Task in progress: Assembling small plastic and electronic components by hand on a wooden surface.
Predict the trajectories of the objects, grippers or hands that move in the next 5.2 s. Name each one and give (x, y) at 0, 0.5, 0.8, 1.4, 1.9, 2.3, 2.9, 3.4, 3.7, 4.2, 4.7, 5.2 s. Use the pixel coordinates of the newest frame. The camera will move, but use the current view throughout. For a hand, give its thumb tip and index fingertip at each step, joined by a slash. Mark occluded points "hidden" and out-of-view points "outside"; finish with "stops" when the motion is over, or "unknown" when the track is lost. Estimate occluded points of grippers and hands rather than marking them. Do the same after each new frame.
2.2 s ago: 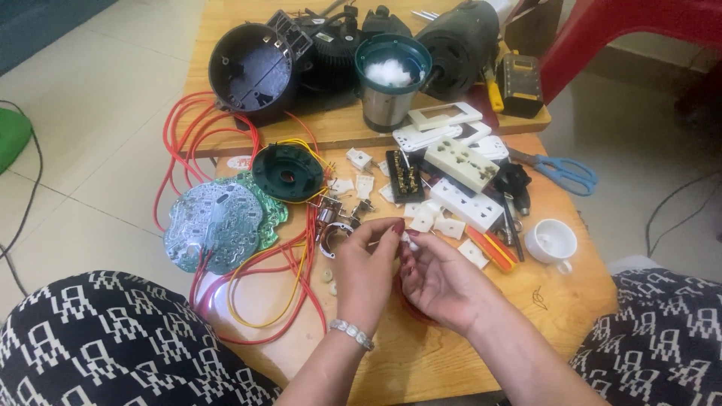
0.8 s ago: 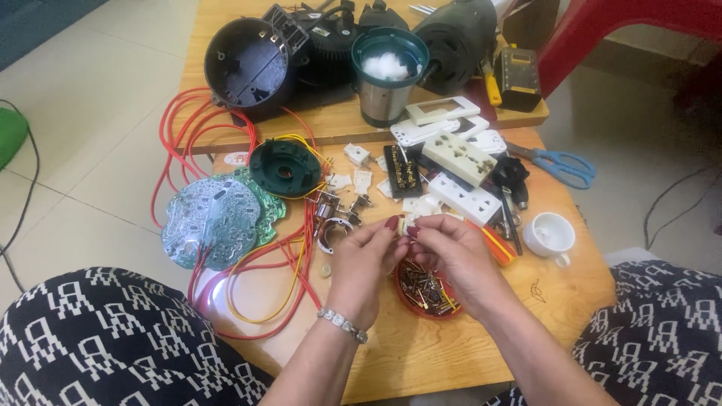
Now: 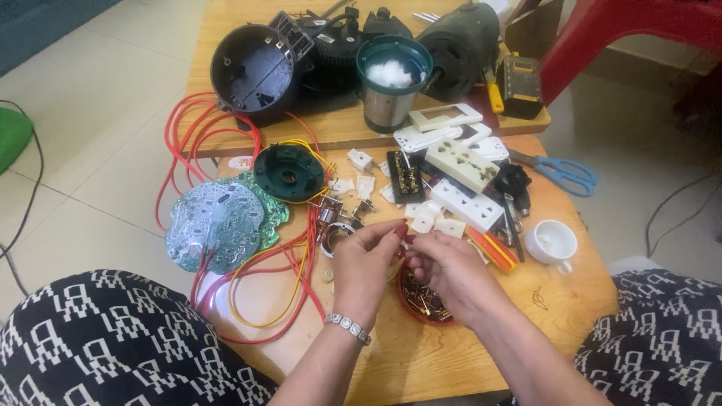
left hand: (402, 232)/(402, 221) (399, 231)/(398, 231) (398, 237)/(401, 238) (397, 228)/(397, 228) (396, 232)/(396, 224) (405, 234)/(405, 225) (393, 228)/(394, 223) (407, 233)/(408, 222) (402, 233)/(404, 223) (396, 226)/(392, 225) (399, 235)/(399, 223) (386, 227)/(390, 221)
right hand: (411, 240)/(407, 243) (419, 235)/(412, 233) (413, 241)/(410, 230) (409, 244)/(407, 227) (412, 243)/(407, 240) (419, 239)/(413, 242) (411, 242)/(402, 229) (421, 234)/(415, 236) (415, 236)/(410, 237) (407, 243)/(403, 229) (410, 242)/(406, 240) (417, 226)/(415, 233)

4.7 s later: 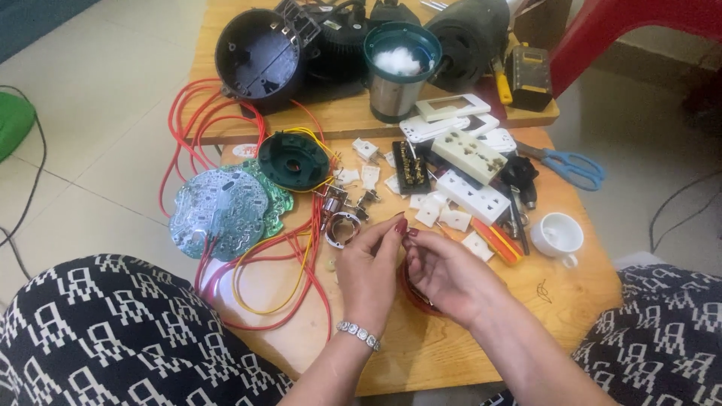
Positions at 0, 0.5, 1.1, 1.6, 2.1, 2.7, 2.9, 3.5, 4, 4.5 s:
white cotton wad: (407, 235) (414, 224) (415, 228) (413, 230) (424, 241) (406, 258) (407, 258) (420, 234) (406, 214) (396, 220)
small cream plastic gear: hidden (396, 220) (358, 247) (330, 266) hidden hidden hidden hidden (321, 252) (321, 252)
large cream plastic gear wheel: hidden hidden (381, 254) (381, 254) (382, 249) (367, 265) (358, 251) (374, 227) (400, 218) (390, 217)
round cream plastic gear housing: hidden hidden (381, 258) (381, 258) (384, 254) (379, 282) (382, 279) (382, 279) hidden hidden
left hand: (402, 228)/(403, 216) (389, 220)/(393, 215) (318, 230)/(310, 223) (329, 266)/(323, 257) (386, 266)/(375, 235) (379, 273)/(363, 256) (368, 251)/(345, 241) (357, 217)/(368, 214) (391, 212)/(394, 202) (380, 207)/(394, 206)
right hand: (413, 236)/(409, 234) (421, 219)/(418, 227) (425, 224)/(420, 231) (422, 226)/(418, 233) (431, 243)/(433, 238) (418, 267)/(413, 243) (420, 270)/(416, 244) (430, 244)/(428, 230) (411, 222)/(409, 214) (407, 231)/(395, 213)

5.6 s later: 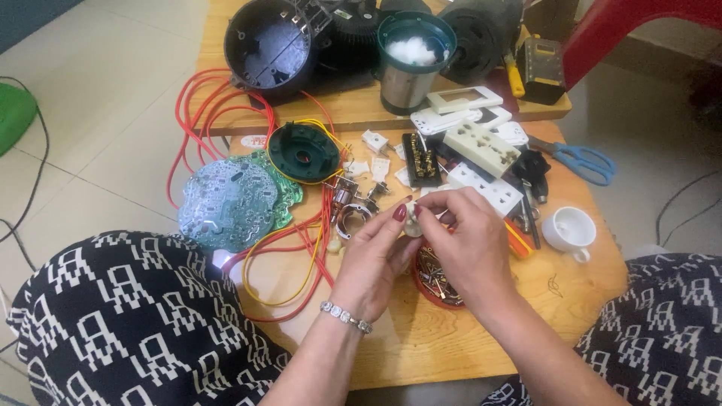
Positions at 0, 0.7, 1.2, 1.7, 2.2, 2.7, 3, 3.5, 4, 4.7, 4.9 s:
white cotton wad: (412, 210) (414, 212) (422, 208) (421, 204) (409, 214) (408, 223) (410, 224) (424, 206) stops
large cream plastic gear wheel: (411, 220) (406, 214) (415, 217) (413, 214) (406, 213) (398, 209) (398, 206) (408, 217) (418, 221) (413, 220) (412, 219)
left hand: (402, 211)/(413, 206) (390, 205)/(404, 203) (402, 214)/(405, 201) (398, 211)/(404, 199) (394, 211)/(395, 196) (384, 208)/(390, 196) (381, 208)/(387, 189) (411, 221)/(408, 199) (411, 219)/(413, 202) (403, 213)/(403, 198) (411, 217)/(407, 207)
right hand: (420, 212)/(419, 207) (423, 218)/(421, 211) (427, 210)/(427, 197) (432, 208)/(424, 200) (422, 215)/(419, 206) (417, 225)/(413, 219) (420, 227)/(418, 221) (430, 211)/(427, 200) (435, 212)/(427, 200) (436, 210)/(433, 204) (430, 212)/(426, 204)

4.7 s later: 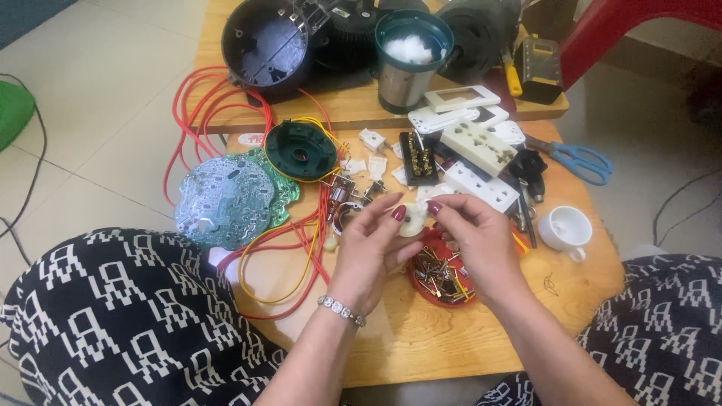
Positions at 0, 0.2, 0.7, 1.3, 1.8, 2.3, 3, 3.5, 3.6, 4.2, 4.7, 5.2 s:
white cotton wad: (425, 204) (421, 206) (429, 206) (416, 206) (417, 213) (411, 219) (408, 209) (412, 205) (417, 204) (420, 208) (430, 215) (417, 214)
large cream plastic gear wheel: (411, 219) (409, 218) (407, 215) (417, 217) (414, 219) (403, 212) (399, 203) (411, 213) (416, 212) (418, 215) (422, 220) (406, 209)
left hand: (400, 212)/(400, 197) (408, 216)/(404, 206) (397, 218)/(393, 202) (416, 218)/(412, 211) (404, 213)/(411, 201) (397, 208)/(396, 197) (401, 201)/(395, 184) (412, 214)/(413, 204) (419, 221)/(413, 203) (425, 228)/(414, 199) (428, 227)/(419, 200) (415, 210)/(402, 188)
right hand: (434, 209)/(430, 203) (428, 211)/(423, 203) (440, 210)/(433, 199) (428, 216)/(423, 206) (426, 217)/(422, 208) (428, 230)/(418, 222) (428, 222)/(414, 203) (429, 214)/(422, 201) (431, 210)/(427, 201) (431, 216)/(431, 206) (441, 212)/(435, 218) (429, 221)/(423, 221)

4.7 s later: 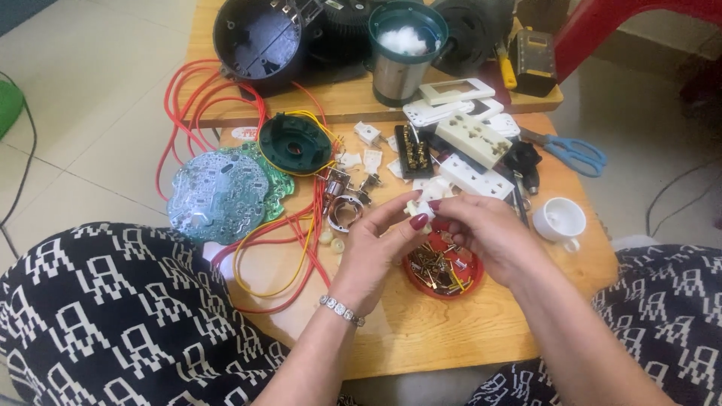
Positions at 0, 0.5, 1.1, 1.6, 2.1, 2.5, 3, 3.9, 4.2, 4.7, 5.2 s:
white cotton wad: (426, 209) (413, 207) (416, 207) (415, 205) (414, 208) (412, 207) (434, 217) (428, 209) (429, 216) (430, 220) (428, 229)
large cream plastic gear wheel: (419, 213) (402, 202) (409, 206) (410, 202) (409, 212) (410, 210) (427, 216) (419, 217) (417, 215) (423, 222) (422, 231)
left hand: (425, 220)/(415, 194) (412, 203)/(399, 182) (403, 201)/(403, 186) (414, 207)/(404, 181) (406, 201)/(401, 186) (407, 204)/(404, 189) (434, 230)/(421, 202) (423, 222)/(410, 210) (427, 226)/(411, 210) (427, 237)/(418, 211) (420, 226)/(414, 216)
right hand: (437, 205)/(432, 212) (426, 214)/(419, 214) (428, 220)/(426, 221) (429, 211)/(426, 210) (424, 208)/(423, 210) (419, 209)/(418, 209) (434, 210)/(432, 207) (438, 225)/(428, 207) (436, 227)/(422, 211) (442, 219)/(432, 217) (440, 228)/(430, 218)

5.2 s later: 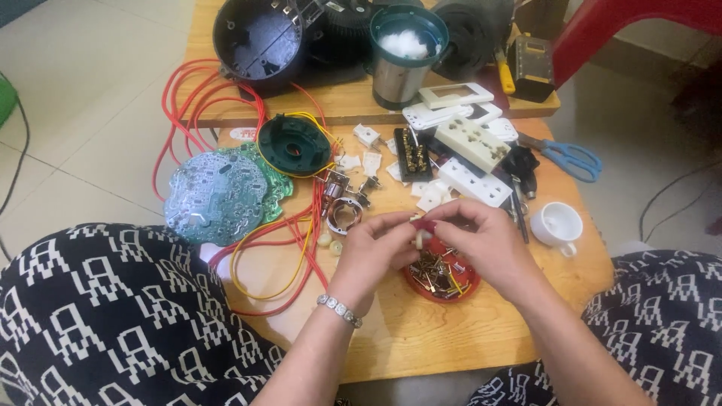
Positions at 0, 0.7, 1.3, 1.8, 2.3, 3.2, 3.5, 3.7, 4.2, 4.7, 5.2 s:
white cotton wad: (426, 231) (427, 224) (430, 219) (426, 216) (428, 215) (434, 219) (433, 213) (426, 218) (422, 216) (418, 219) (417, 223)
large cream plastic gear wheel: (420, 233) (420, 225) (419, 221) (417, 219) (418, 216) (424, 223) (422, 222) (416, 223) (410, 218) stops
left hand: (418, 228)/(412, 219) (419, 225)/(410, 218) (422, 229)/(410, 213) (423, 225)/(410, 213) (420, 230)/(408, 206) (418, 229)/(415, 211) (425, 223)/(415, 209) (414, 219)/(408, 208) (403, 217)/(400, 200) stops
right hand: (438, 231)/(429, 221) (437, 218)/(421, 210) (433, 227)/(429, 213) (430, 224)/(424, 213) (429, 221)/(416, 218) (437, 226)/(428, 225) (440, 220)/(430, 214) (441, 229)/(430, 216) (437, 226)/(431, 210) (426, 228)/(426, 216) (422, 227)/(428, 221)

